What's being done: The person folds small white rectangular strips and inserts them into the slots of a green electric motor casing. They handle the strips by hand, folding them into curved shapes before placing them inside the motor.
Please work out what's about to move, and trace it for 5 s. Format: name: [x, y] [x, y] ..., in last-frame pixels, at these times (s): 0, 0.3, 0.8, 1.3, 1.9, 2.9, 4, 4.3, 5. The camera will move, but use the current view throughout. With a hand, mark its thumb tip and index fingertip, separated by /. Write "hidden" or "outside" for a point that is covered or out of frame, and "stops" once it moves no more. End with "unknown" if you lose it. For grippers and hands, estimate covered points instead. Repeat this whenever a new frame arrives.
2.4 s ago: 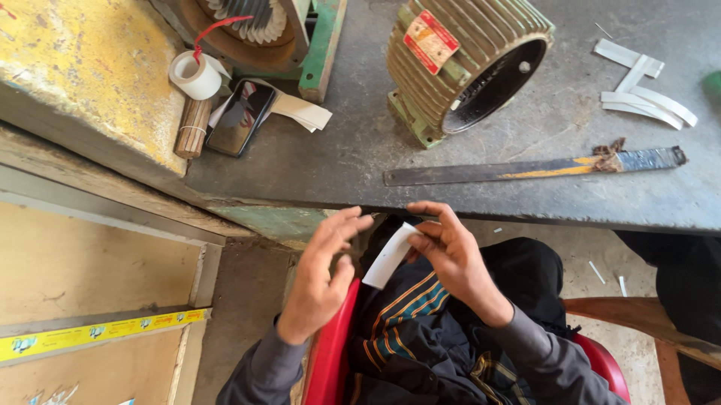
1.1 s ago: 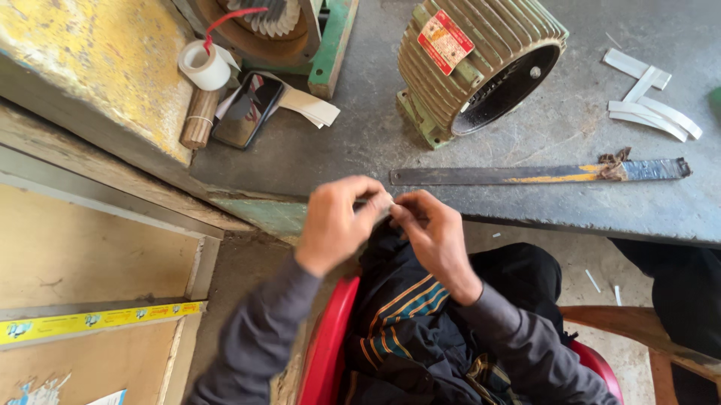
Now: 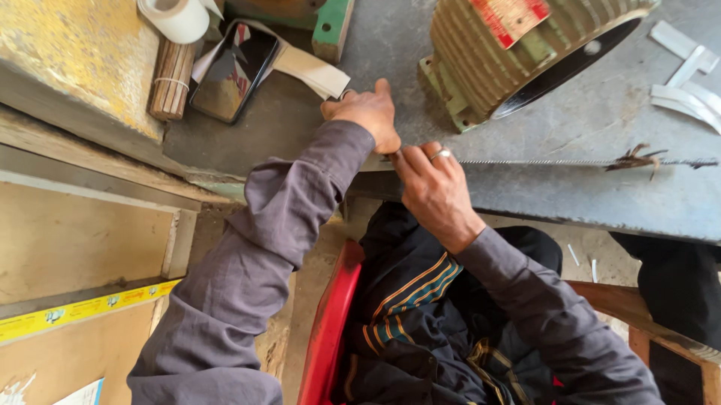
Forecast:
white insulation strip: hidden hidden hidden [364, 163] [362, 163] [365, 172] [500, 293] [515, 237] [594, 225]
hacksaw blade with taped handle: [552, 163] [541, 159] [550, 166] [554, 164] [534, 160] [553, 180] [578, 196] stops
left hand: [384, 146]/[376, 98] [383, 149]/[378, 100] [389, 146]/[377, 94] [404, 207]/[400, 184] [415, 209]/[395, 172] [394, 200]/[397, 177] [483, 270]/[482, 263] [524, 263]/[515, 231] [583, 226]/[579, 208]
right hand: [407, 175]/[395, 152] [410, 181]/[390, 152] [412, 163]/[411, 153] [410, 166]/[405, 155] [403, 159]/[405, 145] [403, 130]/[402, 120] [527, 289]/[490, 273] [517, 259]/[510, 244] [589, 233]/[621, 215]

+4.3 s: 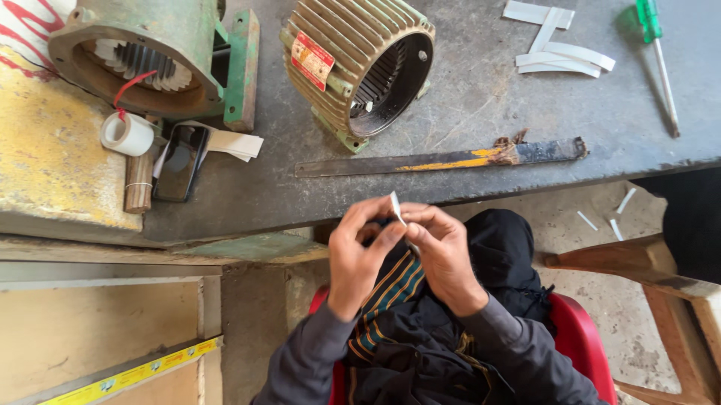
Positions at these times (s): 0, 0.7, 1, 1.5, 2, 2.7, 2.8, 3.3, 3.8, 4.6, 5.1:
white insulation strip: [397, 209] [441, 179] [427, 175] [417, 184] [411, 182] [391, 107] [391, 110] [389, 108] [389, 112] stops
left hand: [396, 228]/[392, 204] [434, 183]/[431, 169] [437, 183]/[433, 175] [412, 189]/[415, 171] [406, 185]/[404, 175] [288, 101]/[294, 95] [295, 107]/[299, 101] [304, 109]/[307, 105] [306, 109]/[308, 106] stops
right hand: [409, 229]/[405, 217] [437, 187]/[451, 163] [442, 186]/[449, 169] [431, 190]/[436, 175] [413, 191]/[421, 174] [381, 103]/[384, 99] [380, 103]/[383, 99] [380, 102]/[384, 97] [379, 103]/[384, 99] [379, 102]/[385, 98] [382, 121]/[390, 91]

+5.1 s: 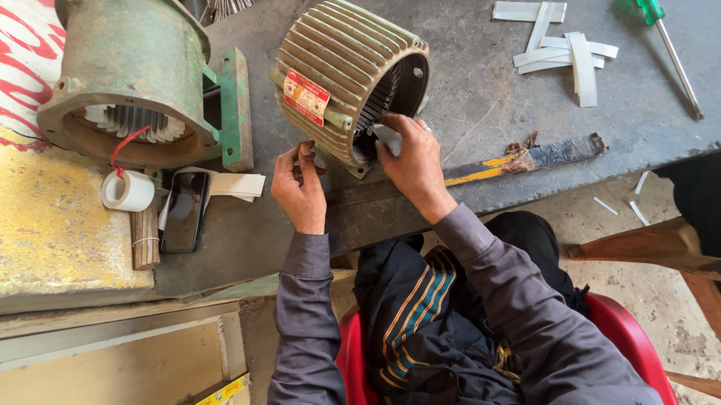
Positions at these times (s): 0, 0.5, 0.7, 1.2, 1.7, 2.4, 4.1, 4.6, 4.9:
white insulation strip: [388, 137] [385, 135] [386, 132] [384, 134] [387, 137] [389, 129] [407, 140] [404, 116] [403, 122]
left hand: [306, 147]/[308, 143] [306, 145]/[308, 143] [307, 145]/[308, 143] [307, 147]/[308, 146] [307, 146]/[308, 146] [309, 152]/[307, 151] [364, 115]/[362, 117] unknown
right hand: [382, 145]/[385, 114] [379, 148]/[398, 104] [382, 139]/[389, 123] [378, 138]/[385, 122] [382, 153]/[395, 121] [410, 139]/[414, 120] [400, 154]/[416, 140] [399, 124]/[418, 119] [395, 136]/[412, 124]

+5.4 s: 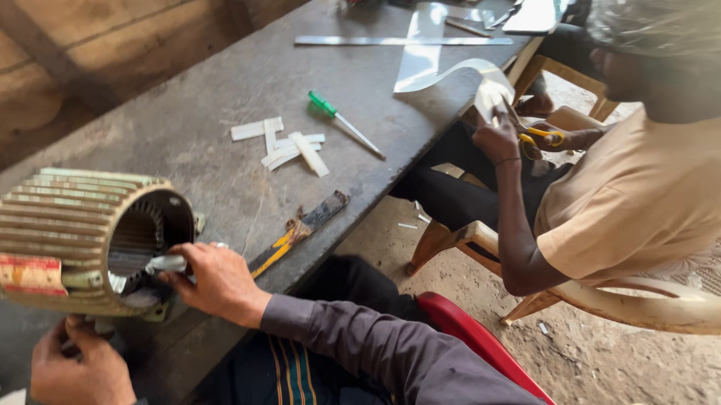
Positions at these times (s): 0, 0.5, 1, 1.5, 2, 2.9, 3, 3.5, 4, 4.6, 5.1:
white insulation strip: [167, 264] [163, 266] [163, 266] [162, 272] [155, 279] [155, 286] [155, 284] [152, 285] [150, 287] stops
left hand: [75, 322]/[78, 324] [71, 326]/[74, 323] [80, 330]/[78, 324] [79, 329]/[77, 333] [80, 339]/[80, 335] [91, 339]/[91, 337] [89, 339]/[87, 336] [91, 340]/[88, 338] [94, 340]/[91, 338] [16, 357]/[31, 339] outside/[6, 297]
right hand: [163, 277]/[173, 254] [159, 278]/[166, 254] [161, 280]/[169, 253] [162, 282]/[171, 258] [160, 283]/[165, 269] [157, 284]/[157, 272] [161, 289]/[159, 268] [162, 283]/[169, 278] [163, 282]/[163, 274] [156, 280]/[166, 263] [151, 276]/[165, 262]

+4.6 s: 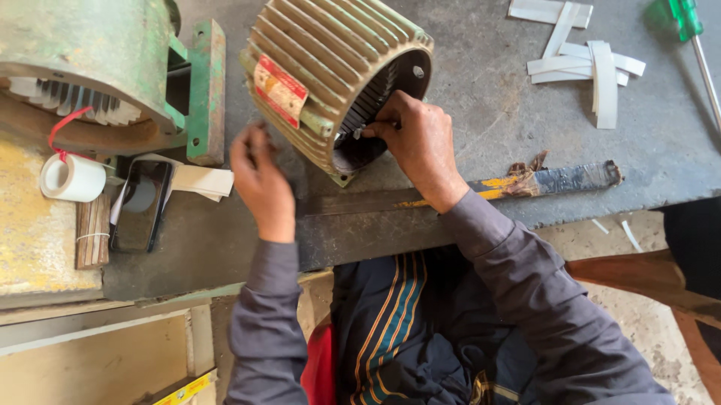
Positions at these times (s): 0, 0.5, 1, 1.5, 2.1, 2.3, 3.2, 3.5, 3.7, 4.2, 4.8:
left hand: [254, 132]/[265, 122] [243, 84]/[261, 71] [233, 91]/[250, 77] [225, 80]/[245, 61] [226, 89]/[244, 70] [225, 91]/[242, 70] [229, 85]/[252, 71] [232, 91]/[255, 80] [232, 91]/[253, 78] [237, 85]/[259, 68] [244, 84]/[262, 67]
right hand: [367, 128]/[383, 116] [365, 121]/[382, 114] [365, 120]/[380, 110] [368, 120]/[381, 114] [369, 121]/[381, 113] [368, 121]/[380, 115] [367, 119]/[380, 111] [367, 119]/[379, 112] [366, 122]/[379, 113] [370, 121]/[380, 112] [372, 114]/[383, 108]

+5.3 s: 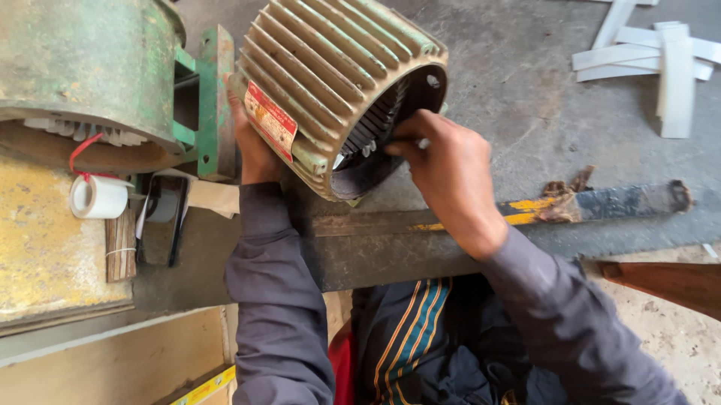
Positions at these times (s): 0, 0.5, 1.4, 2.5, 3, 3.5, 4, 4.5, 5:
white insulation strip: hidden hidden [237, 205] [227, 211] [275, 297] [428, 340] [431, 305] [448, 250] [450, 227]
left hand: [225, 91]/[260, 62] [148, 164]/[191, 99] [225, 226]/[232, 194] [212, 217]/[218, 196] [252, 294]/[254, 289] [408, 374]/[414, 337] [402, 294]/[404, 269] [425, 227]/[427, 207] [433, 196]/[438, 180]
right hand: [391, 145]/[405, 133] outside [451, 307]/[453, 298] [445, 322]/[447, 312] [443, 335]/[442, 309] [430, 349]/[423, 334] [429, 280]/[430, 259] [453, 215]/[458, 198] [457, 190]/[463, 184]

